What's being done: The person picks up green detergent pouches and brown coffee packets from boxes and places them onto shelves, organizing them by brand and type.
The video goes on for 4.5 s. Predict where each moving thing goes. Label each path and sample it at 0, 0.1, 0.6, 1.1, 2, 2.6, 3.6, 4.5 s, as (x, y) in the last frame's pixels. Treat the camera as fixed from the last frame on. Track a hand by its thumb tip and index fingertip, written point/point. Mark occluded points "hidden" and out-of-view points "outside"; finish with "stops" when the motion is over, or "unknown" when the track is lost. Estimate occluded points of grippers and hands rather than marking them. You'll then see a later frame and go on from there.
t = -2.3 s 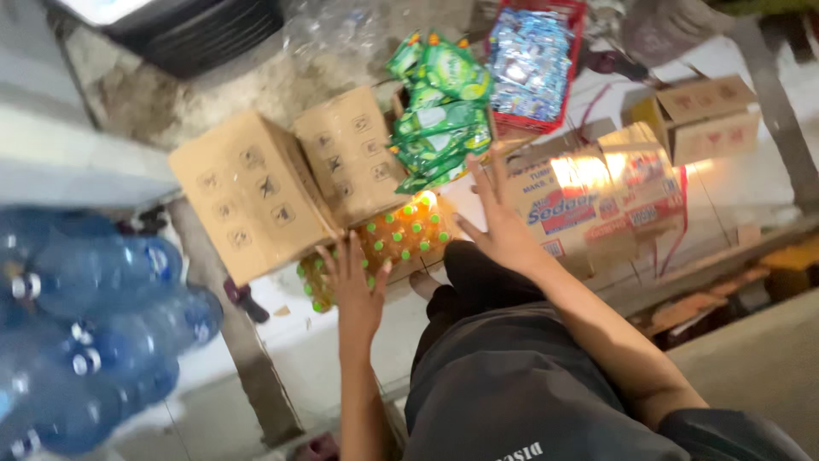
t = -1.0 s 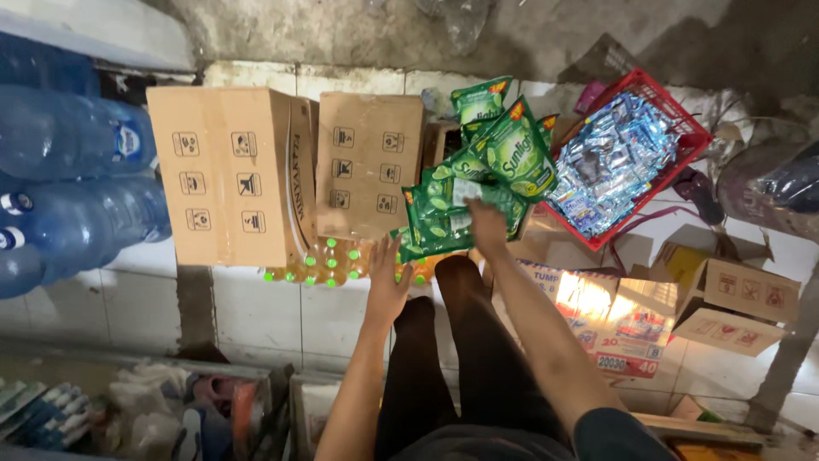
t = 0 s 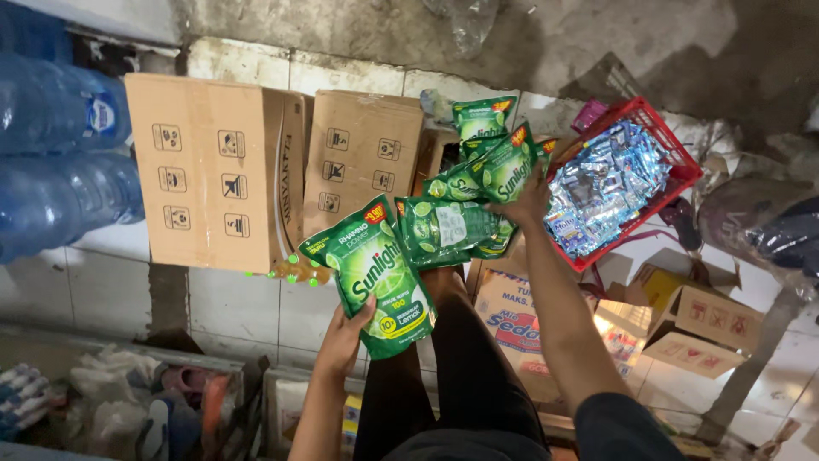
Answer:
green Sunlight detergent pouch: (375, 278) (371, 283) (318, 412) outside hidden hidden outside outside
green Sunlight detergent pouch: (507, 172) (501, 179) (478, 276) outside hidden hidden hidden outside
left hand: (371, 302)/(376, 291) (367, 306)/(372, 295) (333, 402)/(349, 377) outside outside outside outside outside
right hand: (488, 208)/(545, 160) (487, 213)/(538, 175) (494, 270)/(506, 257) outside/(359, 421) outside outside outside outside

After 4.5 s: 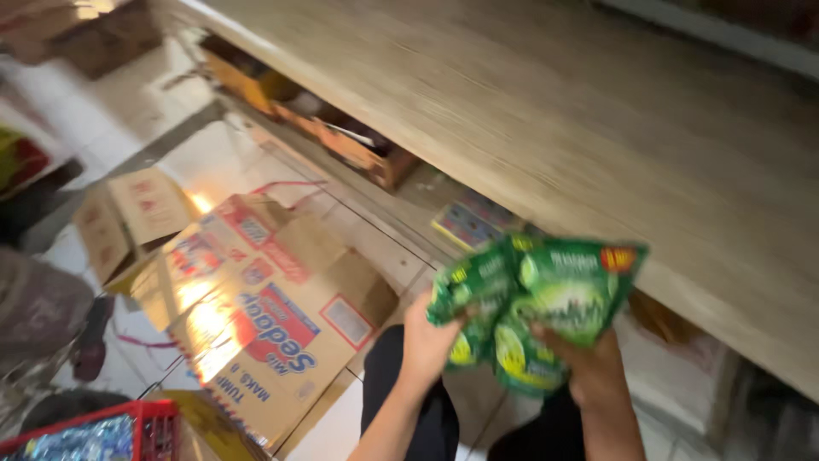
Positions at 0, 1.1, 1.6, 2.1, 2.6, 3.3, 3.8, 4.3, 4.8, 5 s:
green Sunlight detergent pouch: (471, 301) (480, 383) (506, 401) (572, 415) (576, 419) (641, 439) (681, 454) outside outside outside
green Sunlight detergent pouch: (561, 310) outside outside outside outside outside outside hidden hidden hidden
left hand: (473, 311)/(468, 293) (463, 394)/(462, 378) (490, 409)/(490, 390) (555, 421)/(556, 401) (561, 420)/(560, 400) (620, 447)/(618, 427) (660, 460)/(654, 428) outside outside outside
right hand: (538, 329)/(551, 299) (690, 399)/(735, 378) outside (811, 333)/outside outside outside outside outside outside outside

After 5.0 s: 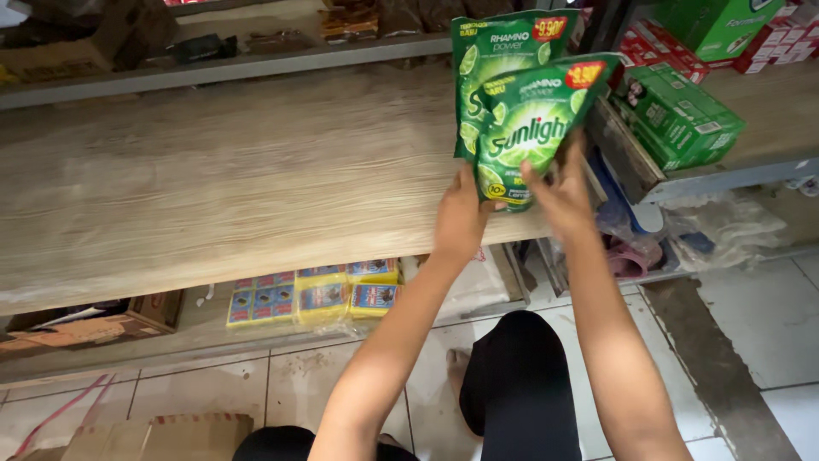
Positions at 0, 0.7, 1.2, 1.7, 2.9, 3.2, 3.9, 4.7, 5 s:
green Sunlight detergent pouch: (531, 132) (514, 135) (525, 127) hidden hidden hidden hidden hidden hidden
left hand: (501, 202)/(471, 161) (502, 198)/(472, 167) (474, 204)/(465, 166) (271, 427)/(222, 408) unknown
right hand: (519, 164)/(575, 113) (507, 63)/(526, 44) (520, 170)/(552, 148) (289, 354)/(290, 319) outside outside outside outside outside

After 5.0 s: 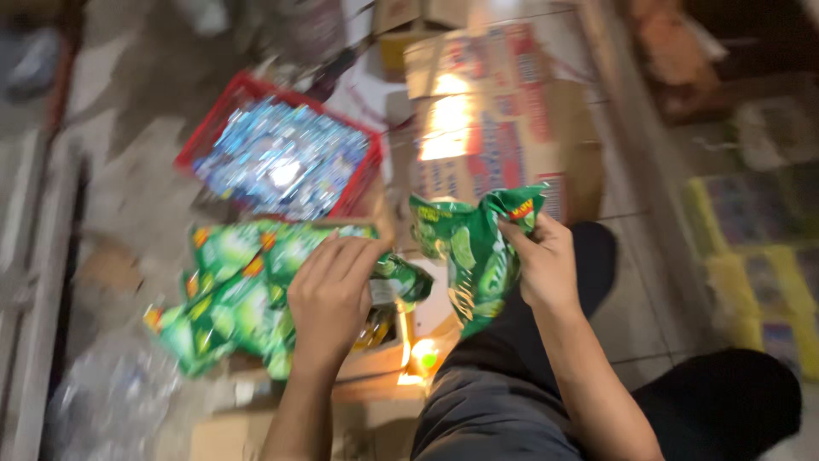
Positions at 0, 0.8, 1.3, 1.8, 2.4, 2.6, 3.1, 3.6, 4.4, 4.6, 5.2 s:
green Sunlight detergent pouch: (476, 254) outside outside outside outside outside outside outside hidden hidden hidden
green Sunlight detergent pouch: (390, 279) (743, 375) (804, 416) (784, 428) (778, 424) (780, 435) (765, 434) (771, 430) (815, 420) outside (807, 402)
left hand: (362, 264)/(379, 244) outside outside outside outside outside outside outside outside outside outside
right hand: (501, 224)/(497, 212) outside outside outside outside outside outside outside outside outside unknown

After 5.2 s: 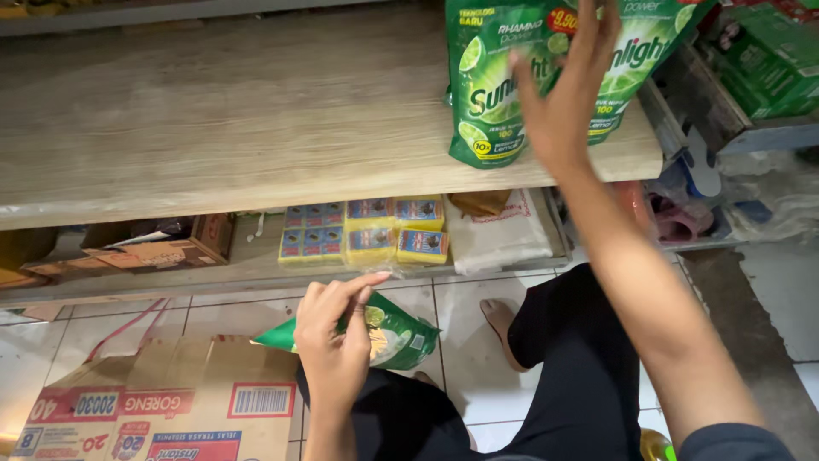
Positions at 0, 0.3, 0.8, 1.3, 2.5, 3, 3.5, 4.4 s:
green Sunlight detergent pouch: (631, 58) (631, 58) (631, 58) (631, 58) (622, 36) stops
green Sunlight detergent pouch: (503, 87) (507, 76) (522, 59) (521, 52) (524, 29) stops
green Sunlight detergent pouch: (374, 333) (376, 324) (389, 329) (408, 320) (427, 326) (418, 322) (518, 195) (621, 130)
left hand: (368, 294)/(381, 275) (370, 291)/(383, 271) (382, 293)/(396, 274) (407, 286)/(422, 271) (427, 296)/(440, 282) (419, 292)/(435, 275) (495, 202)/(464, 149) (555, 204)/(565, 167)
right hand: (523, 67)/(586, 11) (462, 152)/(453, 110) (477, 130)/(470, 89) (484, 144)/(506, 73) (565, 115)/(637, 50) (483, 246)/(466, 215) (552, 196)/(539, 199) (553, 155)/(588, 135)

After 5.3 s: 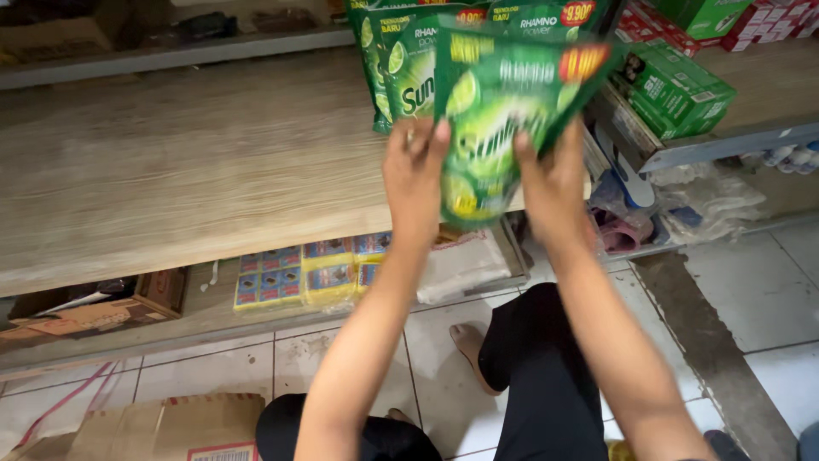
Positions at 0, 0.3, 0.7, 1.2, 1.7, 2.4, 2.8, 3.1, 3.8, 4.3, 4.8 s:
green Sunlight detergent pouch: (502, 128) (502, 105) (496, 106) hidden hidden hidden hidden hidden hidden hidden hidden
left hand: (443, 136)/(433, 133) (461, 132)/(447, 109) (461, 179)/(440, 149) (233, 375)/(210, 357) outside outside outside outside outside outside outside
right hand: (520, 138)/(546, 99) (506, 123)/(539, 87) (492, 158)/(520, 133) (251, 328)/(243, 305) outside outside outside outside outside outside outside

